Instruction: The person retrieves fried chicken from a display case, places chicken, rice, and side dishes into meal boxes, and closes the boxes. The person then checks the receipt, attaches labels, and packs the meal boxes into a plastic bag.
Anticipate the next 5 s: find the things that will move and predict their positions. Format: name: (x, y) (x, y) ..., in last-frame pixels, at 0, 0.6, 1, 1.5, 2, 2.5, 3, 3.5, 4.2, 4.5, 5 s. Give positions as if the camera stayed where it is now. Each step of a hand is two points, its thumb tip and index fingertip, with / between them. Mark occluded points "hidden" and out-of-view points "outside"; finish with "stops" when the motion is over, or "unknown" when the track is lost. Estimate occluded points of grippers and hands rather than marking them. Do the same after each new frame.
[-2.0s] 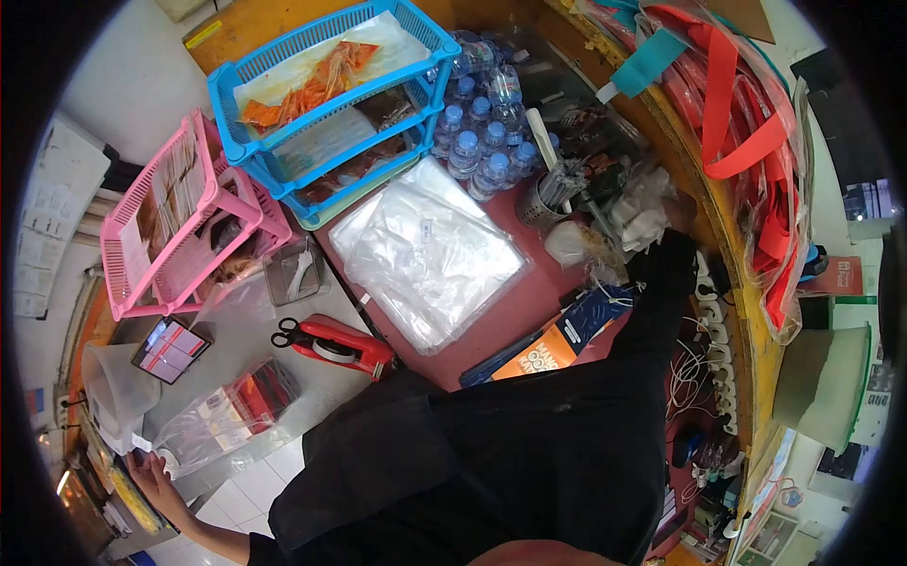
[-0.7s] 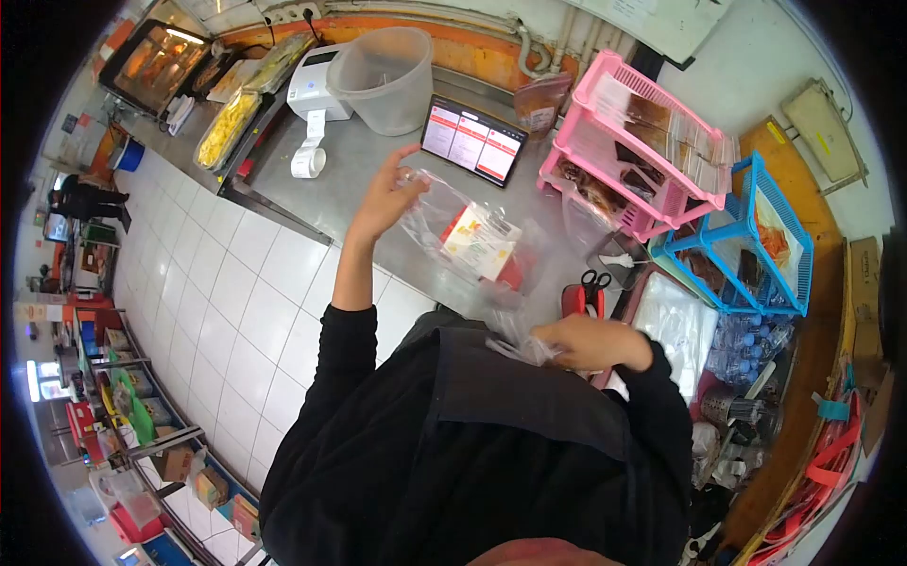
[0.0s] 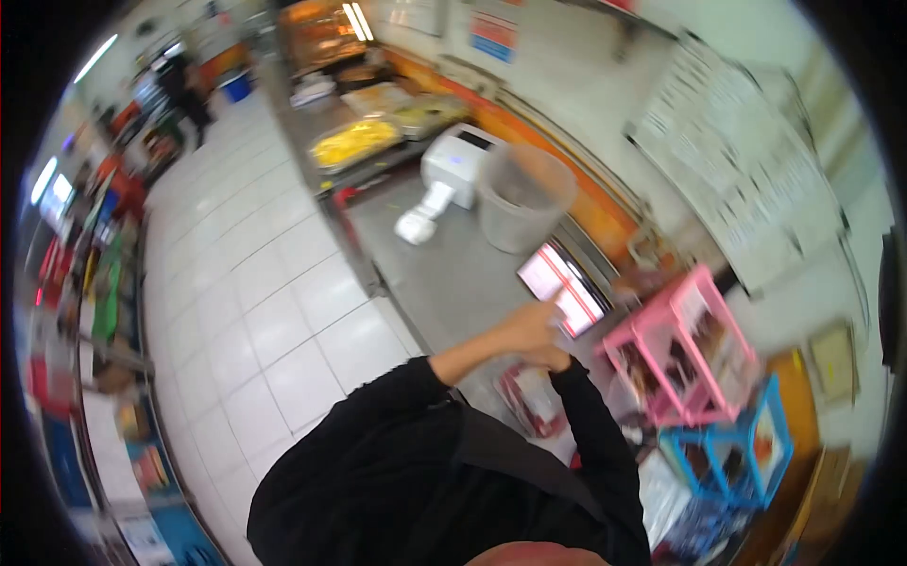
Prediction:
clear plastic bag with red meal boxes: (533, 396) (545, 398) (538, 393) (535, 395) (545, 393) (543, 395) (539, 389) (540, 394) (542, 395) (548, 405) (529, 355)
left hand: (550, 333)/(567, 280) (543, 329)/(560, 276) (548, 318)/(562, 276) (551, 324)/(562, 285) (554, 334)/(571, 295) (550, 402)/(570, 329) (536, 419)/(569, 374) (559, 415)/(566, 397) (560, 412)/(571, 397) (586, 403)/(563, 402) (548, 290)/(544, 290)
right hand: (517, 353)/(515, 347) (520, 341)/(516, 336) (548, 374)/(524, 368) (517, 370)/(507, 365) (601, 434)/(610, 422) (583, 388)/(585, 386) (562, 378)/(562, 375) (576, 408)/(585, 379) (587, 414)/(600, 391) (605, 418)/(567, 407) (577, 433)/(642, 376)

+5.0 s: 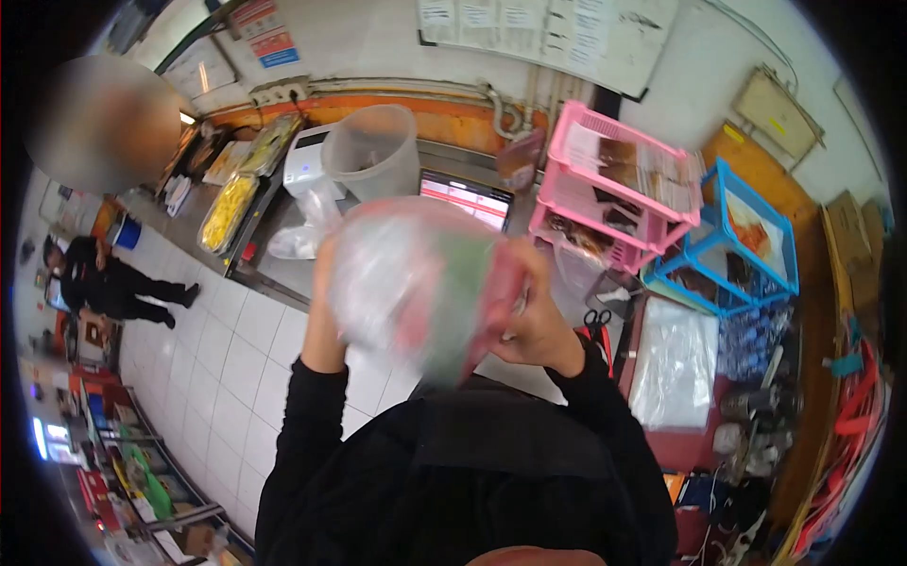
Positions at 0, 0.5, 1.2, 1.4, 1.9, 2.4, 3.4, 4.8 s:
clear plastic bag with red meal boxes: (422, 290) (466, 287) (474, 311) (469, 304) (459, 308) (453, 310) (457, 307) (459, 300)
left hand: (379, 227)/(380, 228) (395, 225)/(353, 238) (465, 284)/(461, 288) (472, 282)/(467, 279) (462, 307)/(467, 301) (451, 292)/(462, 293) (460, 299)/(458, 296) (460, 302)/(458, 296)
right hand: (475, 340)/(500, 246) (518, 301)/(473, 275) (647, 286)/(648, 283) (652, 289)/(652, 285) (483, 286)/(485, 274) (476, 300)/(475, 286) (477, 292)/(473, 292) (472, 298)/(471, 295)

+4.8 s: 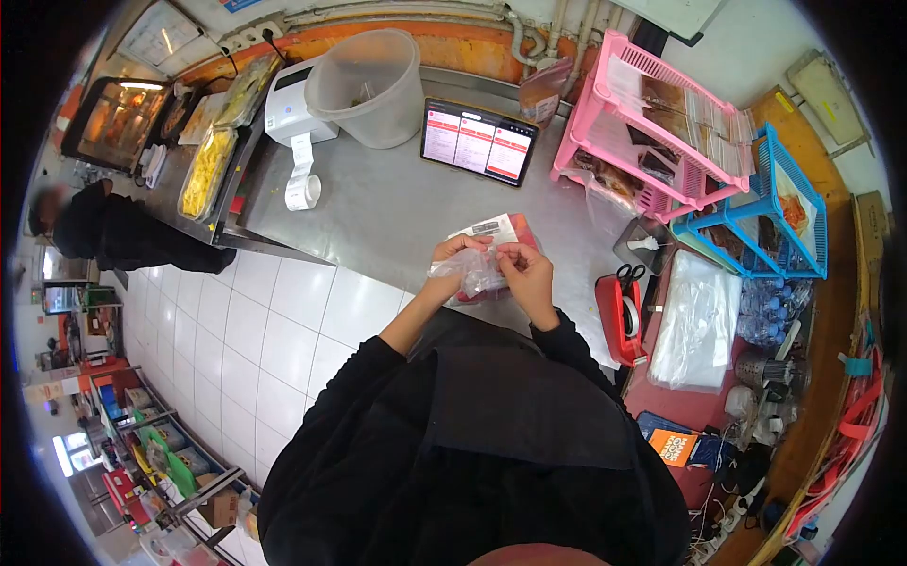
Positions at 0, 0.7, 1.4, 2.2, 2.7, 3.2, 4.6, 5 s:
left hand: (487, 260)/(485, 253) (487, 259)/(485, 253) (485, 262)/(488, 256) (457, 218)/(468, 205) (476, 211)/(484, 238) (471, 206)/(481, 230) (397, 273)/(366, 240) (397, 275)/(367, 243)
right hand: (500, 255)/(498, 251) (502, 252)/(501, 248) (502, 243)/(501, 238) (501, 327)/(500, 322) (481, 292)/(479, 282) (491, 308)/(493, 310) (480, 162)/(460, 154) (485, 157)/(465, 129)

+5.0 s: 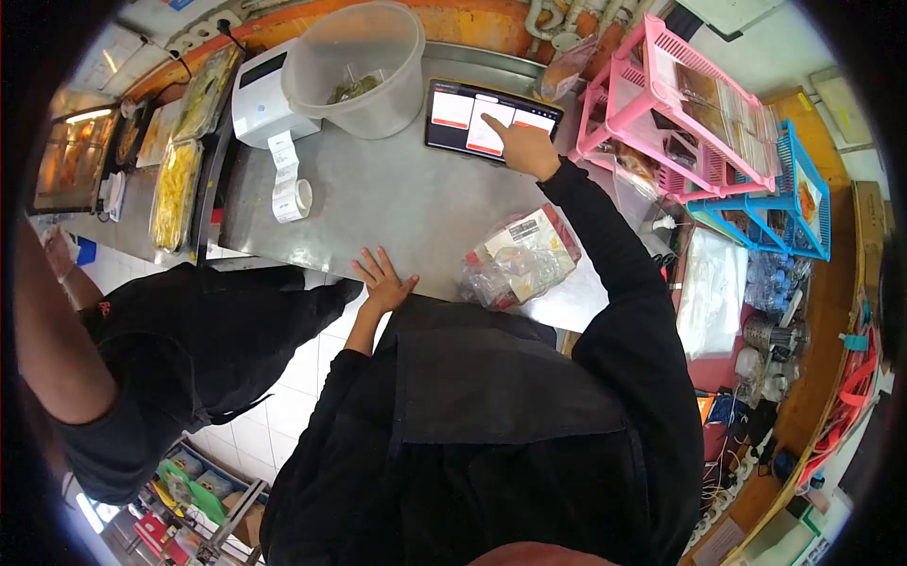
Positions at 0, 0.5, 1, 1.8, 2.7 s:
clear plastic bag with red meal boxes: (522, 259) (522, 259) (522, 259) (512, 261) (467, 397)
left hand: (418, 280)/(378, 249) (419, 281)/(376, 250) (419, 281)/(375, 250) (421, 281)/(376, 250) (492, 447)/(457, 452)
right hand: (511, 148)/(486, 117) (483, 155)/(457, 131) (476, 148)/(450, 123) (549, 279)/(529, 245) (484, 440)/(471, 447)

